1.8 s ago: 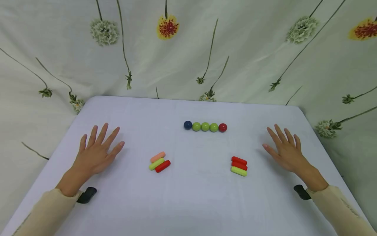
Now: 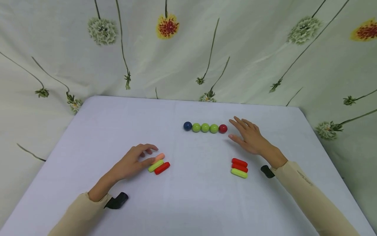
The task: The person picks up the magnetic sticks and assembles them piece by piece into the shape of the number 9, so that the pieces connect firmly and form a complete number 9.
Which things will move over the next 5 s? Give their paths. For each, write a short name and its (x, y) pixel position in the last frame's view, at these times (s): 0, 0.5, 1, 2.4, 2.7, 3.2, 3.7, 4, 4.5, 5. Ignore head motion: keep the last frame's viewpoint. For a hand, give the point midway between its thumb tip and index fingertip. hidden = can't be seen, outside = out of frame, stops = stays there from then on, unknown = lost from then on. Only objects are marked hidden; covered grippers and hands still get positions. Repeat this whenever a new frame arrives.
peach magnetic stick: (158, 158) (158, 158) (158, 157) (157, 155) (160, 153) (168, 148) (184, 149) (192, 152) (196, 158) (197, 158)
red magnetic ball: (223, 128) (223, 128) (222, 129) (222, 143) (219, 148) (213, 152) (213, 155) (213, 156) (211, 158) (211, 159)
left hand: (149, 156) (150, 156) (148, 156) (147, 156) (150, 153) (158, 149) (175, 150) (183, 153) (187, 158) (188, 159)
right hand: (223, 129) (218, 128) (216, 130) (213, 145) (209, 148) (203, 154) (203, 157) (203, 157) (202, 159) (200, 160)

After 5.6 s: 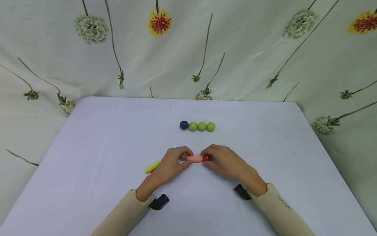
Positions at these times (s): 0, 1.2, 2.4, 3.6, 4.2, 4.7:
dark blue magnetic ball: (184, 125) (184, 125) (184, 125) (181, 129) (180, 136) (181, 145)
left hand: (186, 160) (175, 132) (179, 123) (176, 128) (175, 136) (177, 146)

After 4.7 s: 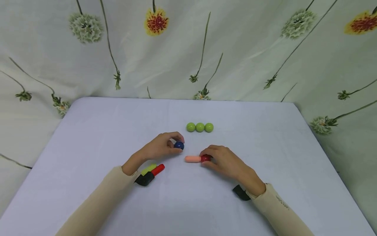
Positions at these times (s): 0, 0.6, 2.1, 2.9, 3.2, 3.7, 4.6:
dark blue magnetic ball: (179, 146) (182, 150) (183, 153) stops
red magnetic stick: (157, 170) (157, 170) (157, 170) (157, 170) (159, 168) (161, 166) (172, 163)
left hand: (175, 147) (177, 151) (174, 152) (157, 168) (156, 168) (157, 166) (168, 163)
right hand: (193, 161) (194, 160) (198, 155) stops

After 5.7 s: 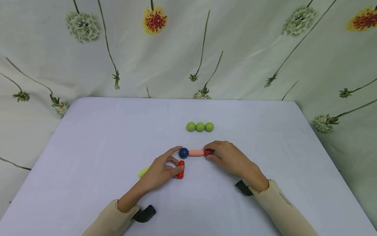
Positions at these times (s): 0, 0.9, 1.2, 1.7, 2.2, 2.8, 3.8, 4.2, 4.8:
green magnetic ball: (210, 127) (210, 127) (210, 127) (210, 127) (210, 127) (209, 126) (211, 126) (212, 133) (207, 153)
right hand: (198, 154) (198, 154) (198, 154) (199, 152) (204, 136) (201, 127) (202, 128) (202, 135) (197, 156)

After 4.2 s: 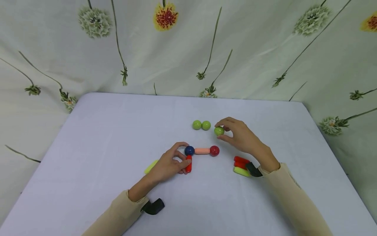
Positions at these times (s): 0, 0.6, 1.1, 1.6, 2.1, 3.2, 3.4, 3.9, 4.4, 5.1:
green magnetic ball: (219, 132) (214, 152) (203, 165) (196, 178) (193, 178) (190, 178) (190, 178) (189, 177) (189, 177) (189, 174)
right hand: (209, 134) (203, 155) (194, 167) (187, 181) (185, 181) (184, 179) (184, 178) (199, 169) (220, 169) (229, 173)

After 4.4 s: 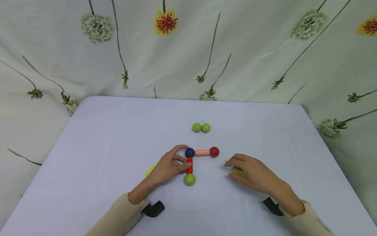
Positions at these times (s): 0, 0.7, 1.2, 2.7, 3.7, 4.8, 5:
lime yellow magnetic stick: (240, 173) (242, 174) (239, 174) (208, 174) (202, 176) stops
left hand: (183, 156) (184, 158) (183, 161) (183, 161) (183, 161) (187, 177) (188, 177)
right hand: (220, 171) (229, 175) (227, 175) (197, 176) (191, 178) stops

